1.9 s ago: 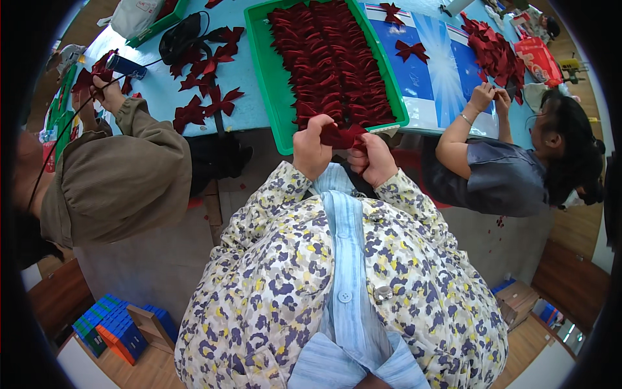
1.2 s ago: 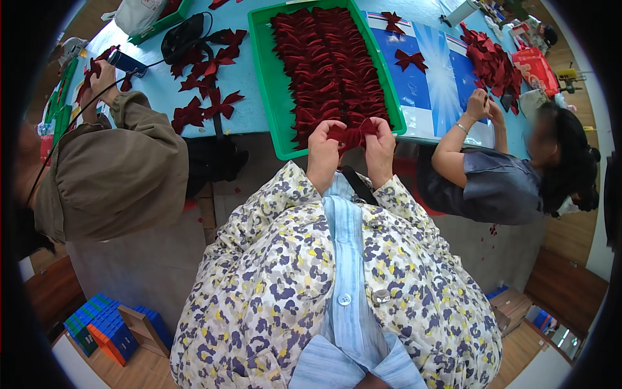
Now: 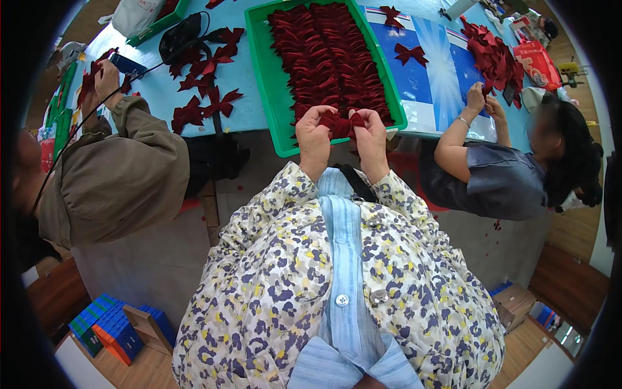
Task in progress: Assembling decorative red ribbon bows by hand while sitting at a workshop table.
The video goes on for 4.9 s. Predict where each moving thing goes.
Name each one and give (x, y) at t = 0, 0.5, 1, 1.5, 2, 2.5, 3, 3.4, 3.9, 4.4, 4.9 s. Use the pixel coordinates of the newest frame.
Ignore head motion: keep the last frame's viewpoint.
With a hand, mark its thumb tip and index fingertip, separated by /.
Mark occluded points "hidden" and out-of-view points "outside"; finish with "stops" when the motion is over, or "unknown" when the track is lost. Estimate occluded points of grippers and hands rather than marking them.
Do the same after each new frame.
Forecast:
dark red ribbon bow: (342, 125) (342, 129) (339, 133) (349, 120) (333, 110) (331, 106) (325, 100) (324, 103) (326, 109) stops
left hand: (332, 122)/(335, 111) (333, 125)/(337, 119) (329, 133)/(334, 127) (330, 117)/(337, 103) (316, 111)/(321, 91) (311, 107)/(314, 84) (304, 95)/(308, 77) (307, 101)/(315, 89) (311, 111)/(324, 95) (310, 111)/(312, 98) (315, 97)/(305, 93)
right hand: (352, 112)/(353, 117) (351, 120)/(346, 123) (350, 127)/(345, 124) (359, 125)/(353, 113) (342, 114)/(335, 104) (340, 110)/(336, 109) (336, 105)/(328, 94) (334, 104)/(326, 103) (333, 109)/(325, 108) (338, 114)/(325, 108) (335, 108)/(324, 102)

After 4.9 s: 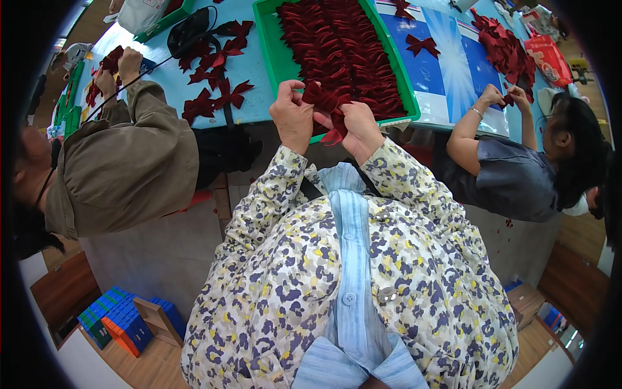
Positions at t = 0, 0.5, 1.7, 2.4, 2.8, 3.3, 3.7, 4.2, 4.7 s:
dark red ribbon bow: (328, 101) (325, 102) (338, 121) (335, 150) (331, 154) (333, 139) (338, 133) (332, 146) (333, 155)
left hand: (314, 91)/(304, 88) (314, 85)/(302, 89) (329, 119)/(332, 112) (329, 134)/(317, 120) (324, 141)/(306, 117) (316, 128)/(304, 110) (324, 137)/(319, 114) (315, 135)/(306, 120) (316, 141)/(298, 127)
right hand: (336, 102)/(324, 96) (335, 102)/(322, 96) (347, 113)/(343, 112) (339, 151)/(331, 146) (340, 155)/(326, 144) (349, 119)/(351, 111) (353, 123)/(347, 118) (347, 142)/(339, 131) (344, 156)/(331, 145)

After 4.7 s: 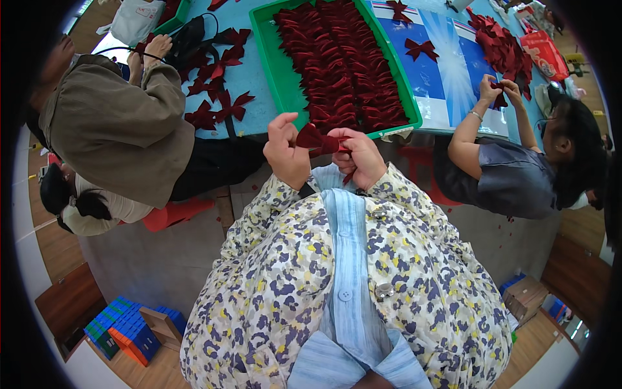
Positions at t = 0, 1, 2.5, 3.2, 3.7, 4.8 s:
left hand: (312, 129)/(296, 116) (305, 143)/(298, 129) (306, 139)/(294, 123) (310, 151)/(309, 116) (321, 140)/(326, 134) (322, 140)/(324, 138)
right hand: (339, 146)/(327, 135) (342, 142)/(338, 128) (352, 138)/(349, 120) (341, 123)/(334, 106) (331, 113)/(328, 106) (326, 124)/(326, 107)

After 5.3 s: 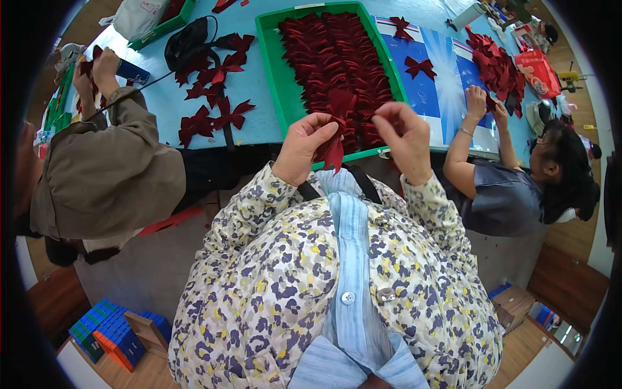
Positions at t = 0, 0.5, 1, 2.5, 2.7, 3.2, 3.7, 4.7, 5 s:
dark red ribbon bow: (337, 124) (341, 121) (343, 125) (345, 113) (348, 110) (356, 118) (357, 122) (351, 125) (343, 123)
left hand: (334, 126)/(337, 120) (338, 131)/(340, 121) (341, 143)/(343, 123) (341, 121)/(347, 111) (343, 116)/(352, 108) (353, 125)/(357, 115) (353, 129)/(358, 121) (350, 139)/(347, 125) (344, 136)/(339, 123)
right hand: (374, 122)/(378, 110) (350, 127)/(354, 120) (354, 127)/(355, 125) (362, 113)/(357, 118) (367, 116)/(367, 114) (369, 122)/(369, 119) (370, 126)/(366, 124) (361, 130)/(359, 135) (356, 130)/(358, 124)

